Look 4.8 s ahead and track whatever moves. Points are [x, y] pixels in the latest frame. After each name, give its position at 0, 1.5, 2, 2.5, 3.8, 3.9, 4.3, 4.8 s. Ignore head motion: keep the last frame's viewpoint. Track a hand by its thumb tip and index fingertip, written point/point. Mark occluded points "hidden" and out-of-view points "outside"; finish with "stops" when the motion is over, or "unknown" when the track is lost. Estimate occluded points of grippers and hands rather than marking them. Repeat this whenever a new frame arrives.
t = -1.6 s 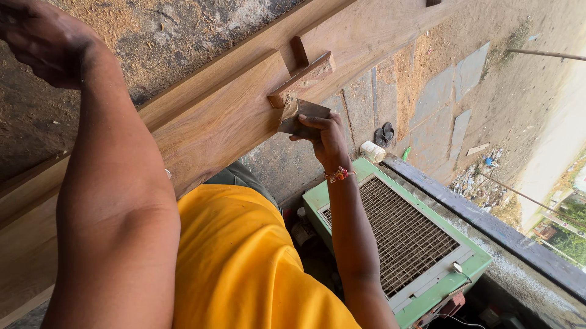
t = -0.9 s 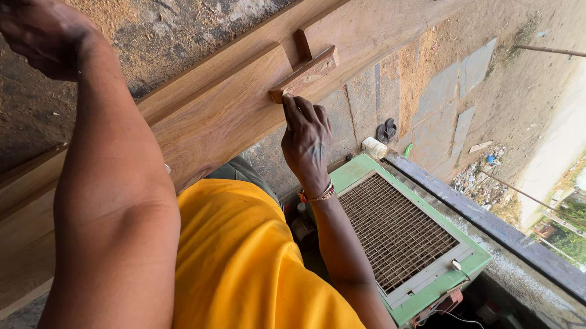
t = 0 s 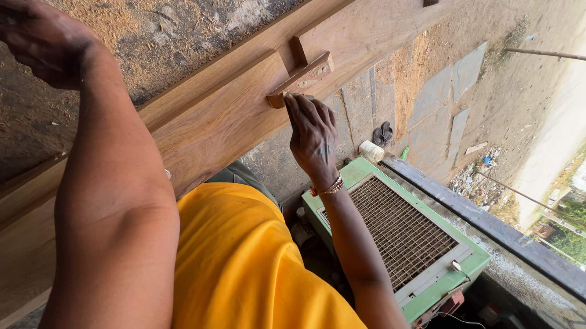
flat metal putty scraper: [295, 98] [296, 102] [302, 116] [296, 101] outside outside outside [302, 116]
left hand: outside outside outside outside outside/[32, 28] outside/[37, 27] outside/[36, 26] outside/[2, 10]
right hand: [296, 117]/[289, 96] [290, 120]/[282, 100] [299, 129]/[288, 112] [292, 120]/[283, 100] unknown

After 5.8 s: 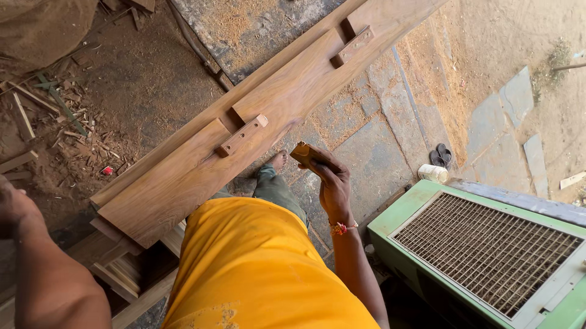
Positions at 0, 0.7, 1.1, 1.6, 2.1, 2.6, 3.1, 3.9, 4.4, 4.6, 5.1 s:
flat metal putty scraper: [305, 155] [305, 153] [326, 139] [325, 136] [329, 108] [306, 90] [304, 87] [308, 89] [305, 88] [306, 89] [323, 81]
left hand: outside/[22, 189] [56, 191]/[70, 194] unknown
right hand: [314, 163]/[310, 148] [311, 159]/[307, 147] [333, 146]/[331, 133] [336, 142]/[332, 130] [329, 115]/[325, 102] [310, 109]/[296, 91] [310, 94]/[297, 86] [314, 97]/[298, 88] [311, 102]/[294, 90] [314, 105]/[296, 95] [327, 94]/[313, 80]

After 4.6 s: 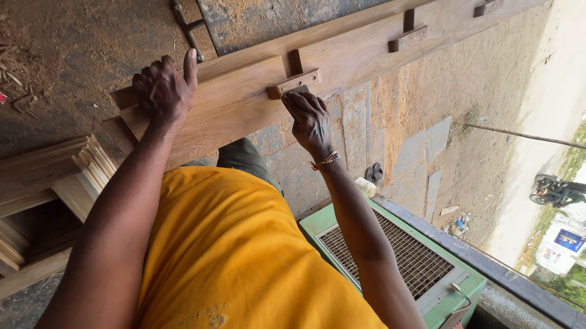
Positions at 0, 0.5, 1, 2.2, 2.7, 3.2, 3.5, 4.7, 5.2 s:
flat metal putty scraper: [296, 93] [315, 91] [318, 98] [301, 98] [305, 89] [311, 85] [315, 87] [313, 94] [320, 80]
right hand: [298, 112]/[284, 95] [314, 105]/[306, 87] [320, 110]/[309, 93] [303, 111]/[295, 94] [310, 99]/[297, 85] [315, 98]/[299, 84] [323, 99]/[307, 90] [321, 101]/[306, 90] [324, 93]/[318, 77]

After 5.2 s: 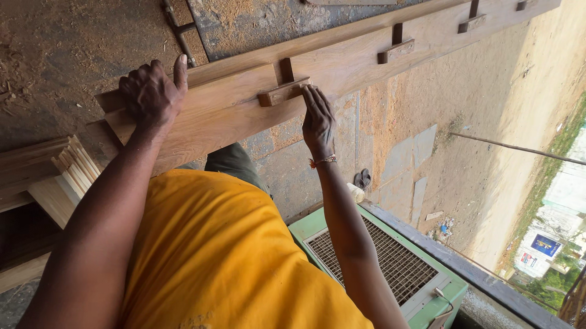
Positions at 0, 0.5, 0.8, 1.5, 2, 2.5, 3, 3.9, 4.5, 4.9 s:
flat metal putty scraper: [309, 90] [316, 91] [308, 97] [308, 90] [309, 92] [314, 91] [310, 89] [311, 94] [296, 102] [289, 99]
left hand: [186, 56]/[162, 73] [184, 56]/[161, 81] [182, 57]/[159, 78] [177, 61]/[154, 86] [177, 61]/[153, 85] [181, 58]/[158, 78] stops
right hand: [312, 103]/[306, 87] [320, 102]/[311, 86] [316, 108]/[302, 94] [313, 100]/[301, 86] [311, 105]/[299, 91] [319, 99]/[307, 87] [316, 102]/[302, 88] [316, 104]/[305, 89] [301, 112]/[291, 97] [295, 109]/[284, 96]

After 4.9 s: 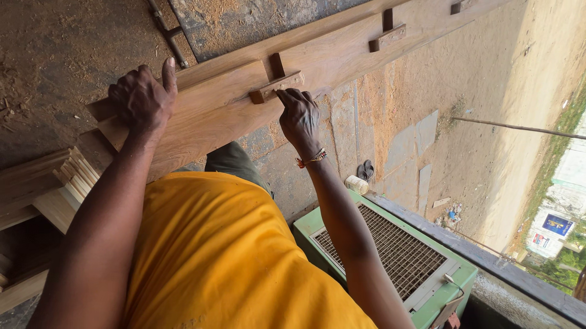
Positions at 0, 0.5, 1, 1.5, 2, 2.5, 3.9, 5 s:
flat metal putty scraper: [283, 95] [279, 98] [280, 105] [308, 119] [309, 85] [307, 97] [282, 103] [287, 118]
left hand: [171, 60]/[151, 88] [172, 60]/[151, 87] [172, 59]/[152, 85] [168, 60]/[148, 89] [157, 61]/[137, 86] [158, 63]/[138, 90] [162, 56]/[142, 86] [168, 56]/[151, 87]
right hand: [290, 104]/[278, 92] [286, 104]/[274, 94] [289, 112]/[275, 101] [306, 124]/[306, 109] [314, 89]/[304, 76] [312, 98]/[303, 90] [287, 112]/[278, 98] [292, 125]/[282, 112]

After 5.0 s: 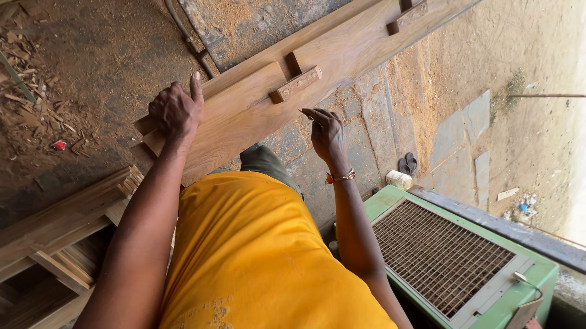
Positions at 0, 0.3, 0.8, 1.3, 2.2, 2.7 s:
flat metal putty scraper: [309, 114] [311, 125] [337, 116] [369, 77] outside outside
left hand: [197, 73]/[185, 102] [191, 74]/[178, 104] [175, 76]/[160, 98] [175, 79]/[163, 101] [184, 93]/[156, 102] [184, 93]/[167, 104]
right hand: [316, 120]/[304, 109] [316, 130]/[307, 118] [338, 119]/[332, 108] [370, 78]/[366, 68] outside outside

